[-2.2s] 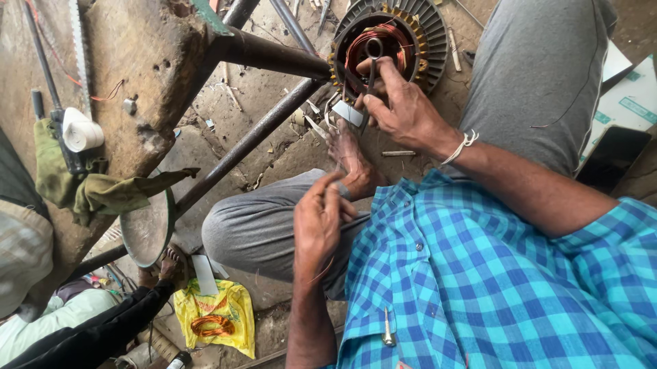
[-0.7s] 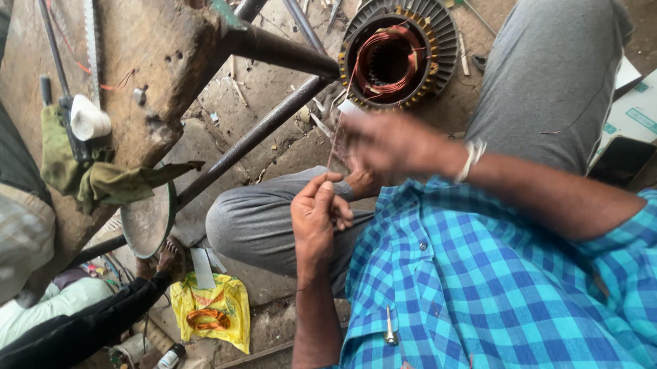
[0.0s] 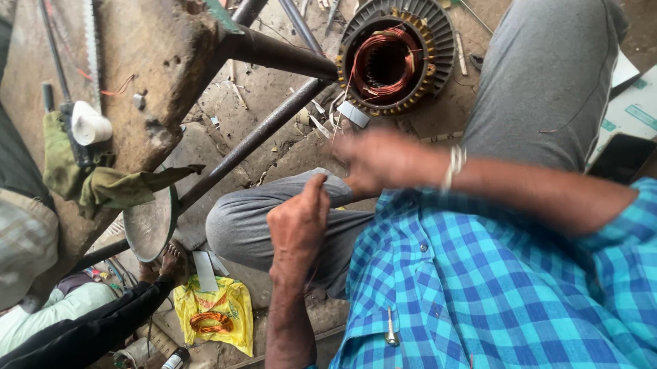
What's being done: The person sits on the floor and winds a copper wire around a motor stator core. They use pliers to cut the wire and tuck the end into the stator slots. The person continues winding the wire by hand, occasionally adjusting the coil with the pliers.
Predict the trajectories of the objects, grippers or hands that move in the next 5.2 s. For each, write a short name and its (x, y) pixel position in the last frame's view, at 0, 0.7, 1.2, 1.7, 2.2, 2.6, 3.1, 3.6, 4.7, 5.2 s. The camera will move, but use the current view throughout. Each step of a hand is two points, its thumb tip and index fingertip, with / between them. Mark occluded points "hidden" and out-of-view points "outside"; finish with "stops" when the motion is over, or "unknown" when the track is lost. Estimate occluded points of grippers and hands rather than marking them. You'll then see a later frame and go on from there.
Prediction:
dark metal scissors: (341, 152) (397, 72) (409, 73) (393, 77) (350, 80) (335, 155) (350, 92) (394, 66) (342, 162) (344, 130)
thin copper wire strand: (335, 138) (385, 98) (330, 94) (313, 116) (345, 133) (342, 134) (329, 137) (310, 122) (344, 126) (333, 138)
left hand: (324, 190)/(321, 176) (307, 156)/(301, 145) (340, 124)/(348, 125) (295, 171)/(306, 153) (326, 194)/(339, 173) (326, 194)/(331, 183) (316, 186)/(323, 173) (270, 168)/(269, 155) (349, 187)/(351, 177) (329, 184)/(328, 175)
right hand: (350, 163)/(334, 146) (392, 86)/(384, 56) (403, 90)/(394, 64) (390, 94)/(380, 70) (369, 96)/(360, 72) (357, 157)/(332, 135) (353, 124)/(342, 92) (402, 83)/(391, 55) (362, 172)/(339, 159) (348, 148)/(333, 131)

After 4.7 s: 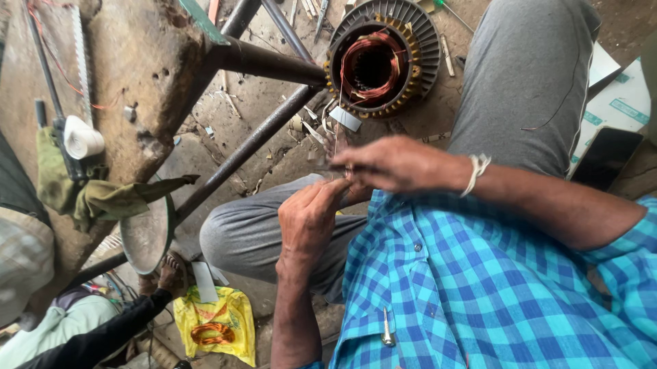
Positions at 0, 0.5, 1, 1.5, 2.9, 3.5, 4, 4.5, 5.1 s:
dark metal scissors: (337, 164) (339, 133) (354, 92) (355, 88) (369, 78) (343, 160) (369, 168) (367, 134) (398, 70)
thin copper wire strand: (339, 128) (328, 140) (314, 140) (322, 143) (347, 146) (333, 131) (338, 136) (355, 122) (346, 133)
left hand: (344, 188)/(347, 177) (324, 186)/(324, 176) (276, 183)/(282, 172) (308, 181)/(315, 170) (376, 186)/(373, 175) (319, 182)/(323, 170) (341, 178)/(347, 163) (356, 170)/(363, 159) (362, 172)/(355, 162)
right hand: (357, 174)/(334, 161) (343, 151)/(328, 134) (356, 108)/(349, 81) (364, 102)/(350, 77) (385, 94)/(357, 76) (358, 164)/(329, 144) (382, 166)/(345, 151) (386, 150)/(359, 126) (399, 75)/(388, 61)

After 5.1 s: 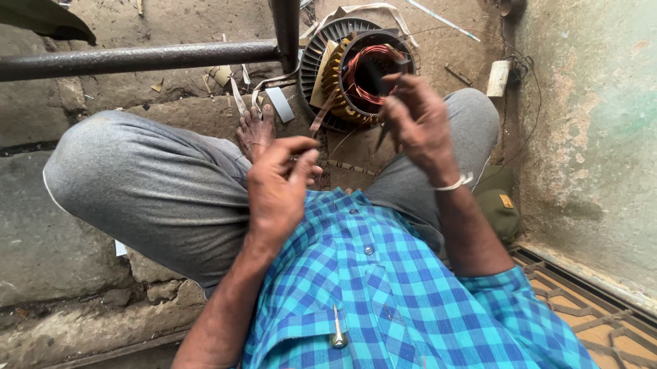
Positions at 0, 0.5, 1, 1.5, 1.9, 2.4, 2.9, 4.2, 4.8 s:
dark metal scissors: (388, 94) (361, 78) (353, 114) (326, 138) (319, 133) (397, 68) (386, 109) (441, 11) (425, 49)
thin copper wire strand: (324, 111) (363, 121) (346, 125) (336, 115) (334, 112) (397, 110) (372, 115) (320, 98) (441, 65)
left hand: (316, 155)/(314, 142) (348, 182)/(350, 174) (329, 183)/(332, 167) (323, 174)/(333, 169) (314, 169)/(325, 163) (402, 179)/(401, 176) (361, 191)/(362, 187) (366, 61)/(368, 29) (366, 65)/(361, 41)
right hand: (388, 99)/(385, 82) (375, 93)/(367, 82) (354, 129)/(336, 104) (345, 143)/(331, 124) (331, 141)/(317, 111) (418, 84)/(412, 75) (388, 117)/(380, 110) (416, 14)/(417, 2) (399, 53)/(400, 32)

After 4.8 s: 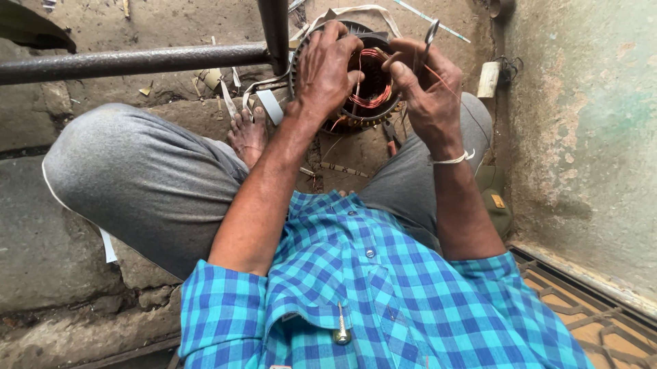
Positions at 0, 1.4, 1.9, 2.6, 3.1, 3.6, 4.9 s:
dark metal scissors: (419, 59) (585, 165) (370, 91) (338, 92) (307, 158) (326, 137) (354, 100)
thin copper wire strand: (433, 74) (329, 110) (328, 123) (324, 126) (321, 122) (318, 124) (321, 130)
left hand: (360, 74)/(354, 51) (318, 127)/(320, 118) (308, 176)/(310, 164) (301, 179)/(304, 168) (293, 178)/(293, 169) (288, 183)/(292, 171) (296, 188)/(304, 178)
right hand: (393, 63)/(394, 43) (598, 128)/(615, 118) (369, 111)/(369, 94) (334, 114)/(326, 90) (328, 162)/(306, 136) (339, 155)/(322, 129) (358, 118)/(346, 91)

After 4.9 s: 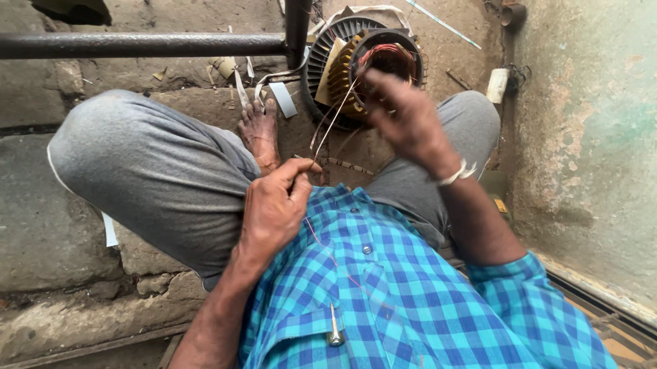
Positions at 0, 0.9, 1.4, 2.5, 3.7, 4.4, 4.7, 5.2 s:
dark metal scissors: (372, 90) (376, 144) (408, 74) (351, 93) (395, 75) (358, 97) (367, 116) (399, 102)
thin copper wire strand: (333, 121) (366, 116) (337, 110) (320, 123) (358, 115) (332, 120) (327, 112) (322, 108)
left hand: (307, 176)/(316, 167) (344, 196)/(328, 203) (318, 155)/(330, 154) (306, 178)/(317, 179) (365, 187)/(376, 178) (293, 151)/(304, 145) (302, 155)/(309, 155) (313, 160)/(311, 153)
right hand: (373, 109)/(364, 81) (381, 155)/(353, 134) (402, 94)/(406, 63) (352, 112)/(341, 83) (403, 95)/(398, 71) (350, 111)/(346, 81) (370, 143)/(361, 115) (398, 113)/(396, 90)

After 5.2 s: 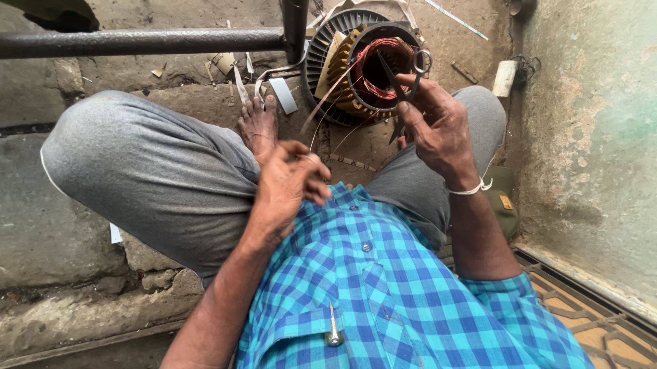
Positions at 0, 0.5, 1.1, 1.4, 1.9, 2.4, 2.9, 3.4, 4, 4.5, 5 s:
dark metal scissors: (403, 94) (363, 72) (341, 162) (357, 104) (431, 76) (373, 133) (341, 151) (362, 106) (417, 93) (419, 88) (349, 145)
thin copper wire strand: (323, 103) (350, 119) (341, 115) (332, 125) (386, 107) (364, 120) (340, 105) (334, 108) (339, 114) (378, 110) (354, 108)
left hand: (314, 156)/(312, 149) (324, 180)/(332, 163) (308, 175)/(314, 160) (317, 175)/(325, 170) (388, 170)/(397, 162) (369, 191)/(365, 190) (304, 153)/(308, 145) (309, 164)/(307, 149) (332, 182)/(335, 172) (355, 164)/(366, 149) (322, 176)/(339, 164)
right hand: (402, 107)/(400, 82) (377, 91)/(369, 78) (359, 162)/(341, 139) (357, 124)/(347, 93) (426, 91)/(423, 66) (380, 149)/(359, 130) (349, 151)/(332, 115) (372, 136)/(361, 101) (416, 110)/(411, 83) (417, 98)/(413, 81) (363, 144)/(339, 124)

